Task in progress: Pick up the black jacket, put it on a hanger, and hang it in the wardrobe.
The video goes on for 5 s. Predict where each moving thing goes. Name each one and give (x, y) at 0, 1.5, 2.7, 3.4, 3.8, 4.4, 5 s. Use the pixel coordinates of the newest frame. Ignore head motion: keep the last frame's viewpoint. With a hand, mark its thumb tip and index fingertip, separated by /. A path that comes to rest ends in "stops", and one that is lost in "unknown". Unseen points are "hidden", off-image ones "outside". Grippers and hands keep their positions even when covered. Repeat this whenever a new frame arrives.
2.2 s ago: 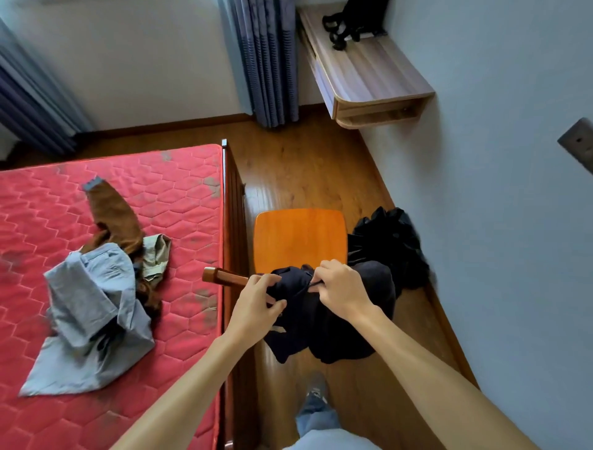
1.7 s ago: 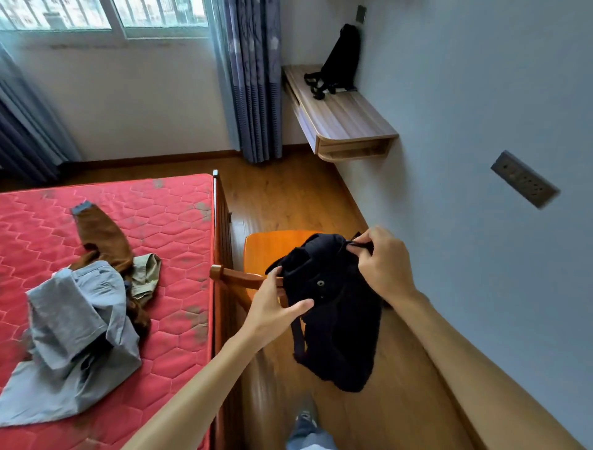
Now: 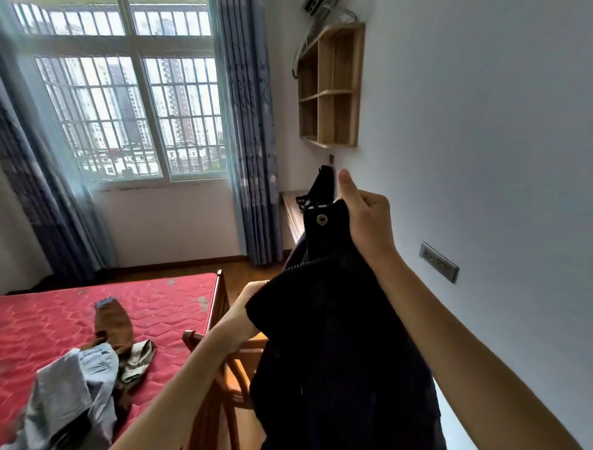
black jacket: (341, 348) (214, 368) hidden hidden hidden hidden hidden
left hand: (288, 369)/(278, 356) (149, 258)/(145, 262) unknown
right hand: (340, 173)/(353, 222) (145, 212)/(195, 253) unknown

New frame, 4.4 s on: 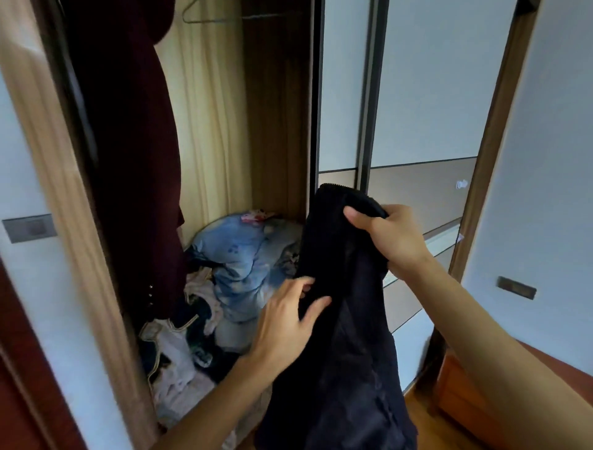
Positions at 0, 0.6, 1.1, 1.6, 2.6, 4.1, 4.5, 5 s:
black jacket: (345, 339) (392, 296) (357, 298) (341, 289) (353, 262) (301, 246) (242, 203) (205, 160)
left hand: (328, 296)/(314, 280) (330, 225)/(312, 249) (367, 179)/(347, 196) (321, 216)/(288, 223) (279, 231)/(284, 254) (228, 182)/(187, 176) (164, 86)/(175, 83) (234, 111)/(239, 101)
right hand: (345, 210)/(350, 220) (427, 205)/(445, 223) (364, 230)/(349, 230) (351, 192)/(364, 202) (353, 149)/(364, 152) (329, 134)/(331, 139) (271, 108)/(277, 111) (228, 35)/(234, 32)

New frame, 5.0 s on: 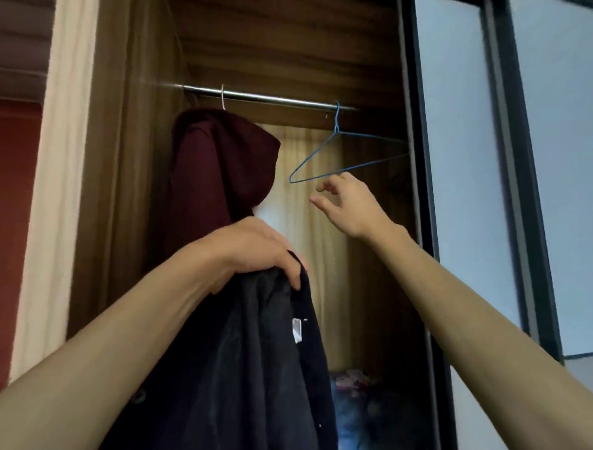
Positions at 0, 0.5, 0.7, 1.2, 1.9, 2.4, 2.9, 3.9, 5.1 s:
black jacket: (246, 366) (243, 284) (234, 307) (225, 305) outside hidden hidden hidden hidden
blue hanger: (339, 150) (335, 151) (324, 156) (320, 121) (374, 345) hidden hidden hidden hidden
left hand: (298, 287)/(308, 272) (271, 272)/(284, 247) (271, 275)/(279, 249) (263, 269)/(270, 247) (237, 344)/(213, 356) outside outside unknown
right hand: (310, 194)/(318, 190) (348, 141)/(364, 135) (336, 149)/(351, 148) (324, 135)/(322, 145) (337, 263)/(326, 289) outside unknown

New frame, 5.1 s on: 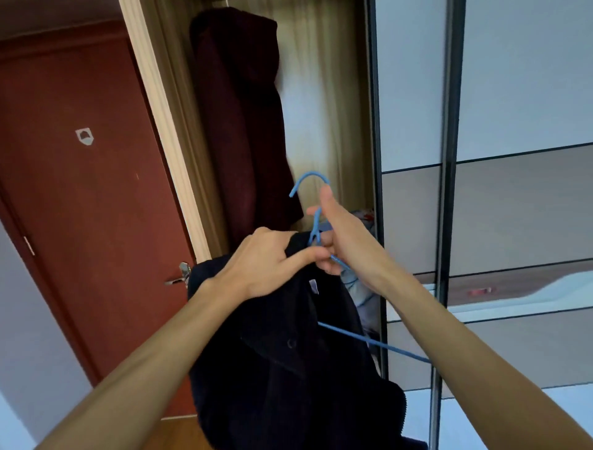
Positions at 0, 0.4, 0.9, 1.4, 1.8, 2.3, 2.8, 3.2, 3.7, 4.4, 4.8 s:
black jacket: (287, 362) (268, 398) (259, 388) (253, 409) (304, 384) (315, 346) (314, 325) (340, 318) (376, 253) (313, 156) (309, 135)
blue hanger: (320, 269) (284, 257) (292, 259) (235, 280) (233, 300) (259, 243) (269, 228) (326, 197) (369, 149) (304, 28) (299, 1)
left hand: (325, 247)/(300, 267) (271, 226)/(235, 258) (282, 228)/(235, 266) (216, 252)/(177, 292) (214, 281)/(207, 294) (255, 219)/(254, 243) (265, 204)/(268, 218) (342, 214)/(336, 215) (289, 176)/(272, 182) (291, 64)/(298, 69) (270, 37)/(286, 62)
right hand: (322, 190)/(299, 217) (399, 305)/(378, 344) (336, 426)/(350, 358) (346, 331)/(343, 339) (379, 193)/(373, 207) (350, 244)/(339, 276) (393, 252)/(412, 260) (365, 234)/(382, 262) (404, 154)/(392, 192) (304, 49)/(313, 62) (303, 13)/(319, 22)

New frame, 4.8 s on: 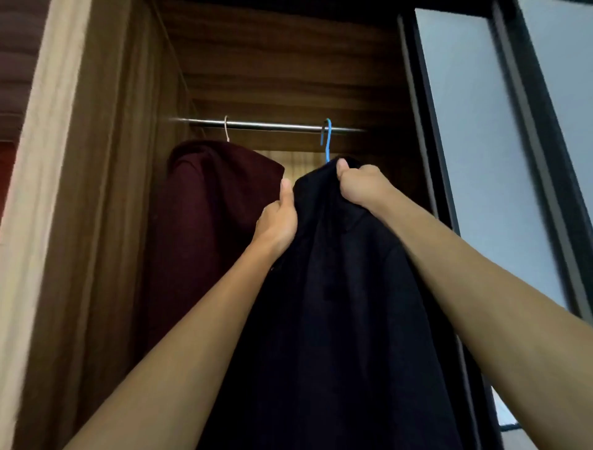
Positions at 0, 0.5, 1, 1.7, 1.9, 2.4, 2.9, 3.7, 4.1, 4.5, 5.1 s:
black jacket: (329, 320) (328, 253) (320, 247) (339, 269) (346, 285) (364, 348) (386, 351) hidden hidden hidden hidden
blue hanger: (328, 148) (317, 128) (314, 131) (317, 140) (319, 139) (326, 137) (326, 137) hidden hidden hidden hidden
sliding wardrobe door: (486, 186) (486, 186) (486, 186) (486, 186) (486, 186) (486, 186) (544, 330) (528, 360) (511, 391) (417, 388) outside
left hand: (287, 178)/(300, 211) (297, 158)/(297, 169) (297, 176)/(296, 174) (304, 175)/(287, 167) (303, 171)/(280, 158) (357, 232)/(339, 221) (439, 402)/(418, 369) (333, 391)/(319, 348) (224, 432)/(237, 380) outside outside
right hand: (342, 157)/(354, 173) (324, 118)/(328, 140) (314, 139)/(318, 160) (331, 133)/(339, 133) (326, 129)/(342, 134) (379, 205)/(388, 201) (492, 341)/(480, 327) (368, 364)/(341, 362) (298, 441)/(251, 397) outside/(275, 368) outside

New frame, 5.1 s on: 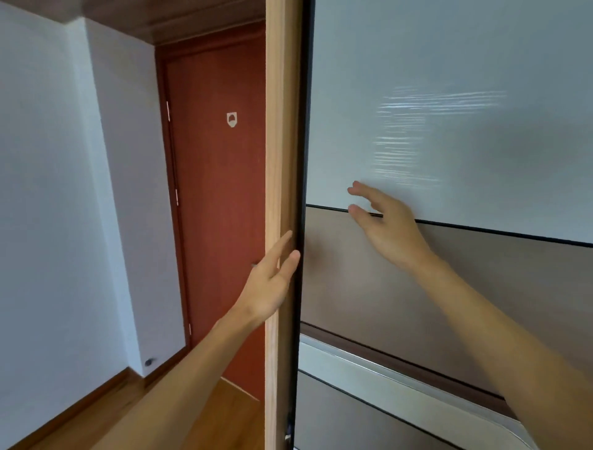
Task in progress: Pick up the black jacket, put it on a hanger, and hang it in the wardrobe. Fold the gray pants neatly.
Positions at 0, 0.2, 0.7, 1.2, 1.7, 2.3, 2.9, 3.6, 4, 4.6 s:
left hand: (297, 250)/(291, 228) (232, 261)/(227, 236) outside unknown
right hand: (352, 209)/(347, 191) (277, 227)/(266, 217) outside unknown

